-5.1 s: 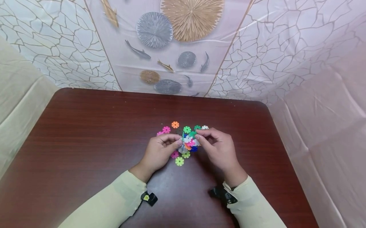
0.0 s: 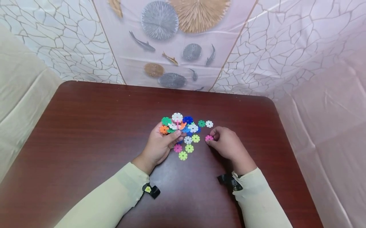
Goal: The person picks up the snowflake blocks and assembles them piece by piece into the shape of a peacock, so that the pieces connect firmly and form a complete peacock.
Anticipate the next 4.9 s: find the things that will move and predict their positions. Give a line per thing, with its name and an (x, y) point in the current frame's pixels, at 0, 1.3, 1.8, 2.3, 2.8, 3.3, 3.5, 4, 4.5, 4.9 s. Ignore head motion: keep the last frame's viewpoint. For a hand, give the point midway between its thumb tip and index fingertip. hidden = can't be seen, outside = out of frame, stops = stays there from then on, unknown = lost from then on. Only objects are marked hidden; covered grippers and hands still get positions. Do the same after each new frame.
green snowflake block: (166, 121) (168, 126) (169, 126) (170, 127) (170, 127) (169, 125) (164, 122) (164, 121) (168, 123) (172, 126)
pink snowflake block: (209, 138) (205, 127) (204, 127) (204, 127) (203, 129) (202, 127) (198, 123) (199, 126) (199, 126) (199, 130)
yellow snowflake block: (196, 138) (196, 138) (196, 138) (196, 138) (196, 138) (196, 138) (196, 138) (195, 138) (209, 124) (203, 127)
right hand: (212, 138) (210, 126) (210, 126) (208, 126) (208, 128) (207, 126) (206, 130) (200, 140) (212, 126) (209, 127)

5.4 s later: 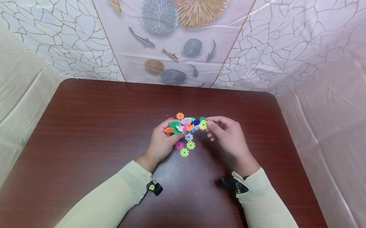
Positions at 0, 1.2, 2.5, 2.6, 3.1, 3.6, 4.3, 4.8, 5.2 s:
multicolored snowflake block assembly: (187, 127) (186, 126) (180, 120) (180, 120) (186, 123) (189, 127) (190, 130) stops
green snowflake block: (174, 124) (171, 125) (165, 115) (165, 115) (173, 119) (178, 123) (178, 126) stops
orange snowflake block: (168, 130) (169, 131) (163, 124) (163, 124) (167, 127) (171, 130) (172, 132) stops
pink snowflake block: hidden (205, 129) (199, 123) (199, 123) (202, 128) (205, 132) hidden hidden hidden
yellow snowflake block: (203, 125) (203, 124) (197, 119) (197, 119) (201, 123) (204, 128) (203, 130) stops
yellow snowflake block: (190, 145) (190, 145) (191, 145) (190, 147) (214, 120) (208, 121) (207, 123) stops
left hand: (188, 126) (188, 127) (179, 120) (180, 120) (186, 123) (189, 127) (190, 129) stops
right hand: (209, 122) (207, 123) (195, 146) (196, 147) (218, 120) (214, 121) (212, 124) stops

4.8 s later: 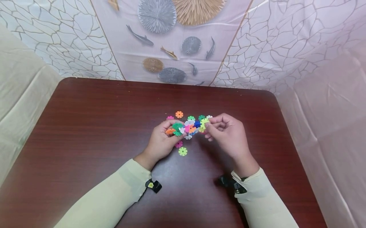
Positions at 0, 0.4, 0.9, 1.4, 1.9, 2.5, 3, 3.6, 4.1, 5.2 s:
multicolored snowflake block assembly: (189, 129) (189, 129) (189, 129) (182, 120) (178, 116) (183, 120) (188, 124) (189, 127) (190, 129) (190, 130)
green snowflake block: (178, 126) (178, 127) (177, 127) (169, 115) (165, 109) (173, 115) (180, 122) (181, 125) (180, 127) (178, 129)
orange snowflake block: (170, 132) (170, 132) (169, 132) (163, 123) (159, 117) (165, 122) (171, 128) (172, 130) (171, 133) (170, 134)
yellow snowflake block: (202, 129) (202, 130) (203, 131) (197, 120) (193, 118) (196, 122) (198, 125) (199, 127) hidden hidden
yellow snowflake block: (205, 123) (205, 124) (204, 125) (197, 113) (192, 110) (196, 114) hidden hidden hidden hidden
yellow snowflake block: (182, 151) (182, 151) (182, 151) (182, 151) (182, 152) (198, 121) (203, 118) (204, 121) (206, 125) (207, 127)
left hand: (189, 129) (190, 130) (190, 130) (180, 121) (176, 117) (181, 122) (184, 127) (185, 129) (185, 131) (185, 132)
right hand: (210, 125) (210, 124) (210, 126) (206, 124) (187, 154) (203, 125) (209, 119) stops

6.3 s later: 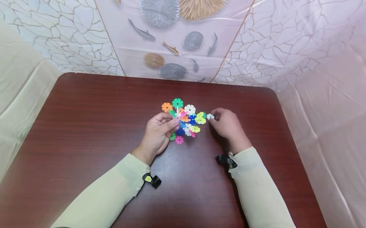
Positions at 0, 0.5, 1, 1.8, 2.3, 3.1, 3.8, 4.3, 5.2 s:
multicolored snowflake block assembly: (184, 117) (186, 121) (187, 123) (189, 125) (188, 126) (178, 115) (186, 125) (187, 126) (188, 129)
green snowflake block: (178, 103) (182, 105) (185, 107) (188, 109) (187, 110) (174, 100) (187, 110) (189, 111) (191, 114)
orange snowflake block: (167, 107) (172, 106) (175, 107) (178, 109) (178, 111) (164, 101) (177, 108) (179, 108) (181, 111)
pink snowflake block: (193, 134) (189, 139) (188, 143) (189, 146) (190, 146) (182, 133) (184, 144) (183, 146) (183, 150)
yellow snowflake block: (195, 129) (193, 136) (193, 140) (193, 143) (194, 142) (186, 130) (189, 141) (188, 143) (188, 147)
yellow snowflake block: (201, 115) (199, 123) (200, 127) (202, 130) (202, 130) (191, 116) (199, 131) (198, 133) (199, 138)
yellow snowflake block: (200, 120) (201, 128) (201, 133) (202, 136) (203, 135) (192, 121) (198, 136) (198, 138) (198, 143)
white snowflake block: (210, 117) (210, 111) (207, 112) (202, 117) (202, 117) (191, 105) (202, 121) (203, 122) (205, 127)
left hand: (179, 120) (180, 120) (181, 121) (184, 123) (184, 124) (173, 114) (182, 122) (182, 122) (184, 125)
right hand: (214, 116) (214, 111) (211, 113) (207, 118) (205, 120) (208, 114) (209, 122) (211, 114) (207, 121)

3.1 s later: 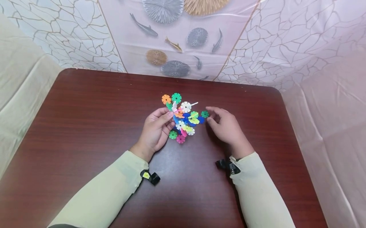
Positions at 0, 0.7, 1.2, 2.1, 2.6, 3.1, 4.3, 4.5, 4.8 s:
multicolored snowflake block assembly: (180, 114) (189, 125) (189, 125) (190, 129) (191, 130) (181, 126) (184, 139) stops
green snowflake block: (177, 98) (190, 109) (191, 110) (194, 113) (194, 114) (180, 110) (189, 125) stops
orange snowflake block: (166, 99) (179, 107) (181, 107) (183, 110) (183, 110) (170, 109) (179, 120) stops
pink snowflake block: (184, 133) (186, 144) (185, 146) (185, 150) (187, 151) (181, 146) (175, 158) stops
yellow snowflake block: (188, 129) (191, 141) (190, 143) (190, 147) (191, 148) (185, 143) (181, 156) stops
yellow snowflake block: (194, 115) (201, 131) (200, 132) (202, 137) (202, 139) (194, 131) (193, 149) stops
yellow snowflake block: (194, 120) (201, 136) (200, 137) (200, 143) (200, 145) (193, 137) (191, 154) stops
white snowflake block: (194, 104) (205, 120) (206, 122) (208, 127) (208, 130) (197, 121) (200, 140) stops
green snowflake block: (205, 114) (207, 122) (208, 115) (204, 121) (203, 122) (195, 116) (199, 133) stops
left hand: (176, 113) (184, 121) (184, 121) (186, 124) (187, 125) (176, 122) (181, 132) stops
right hand: (210, 114) (212, 121) (215, 114) (210, 121) (209, 122) (205, 122) (202, 118) stops

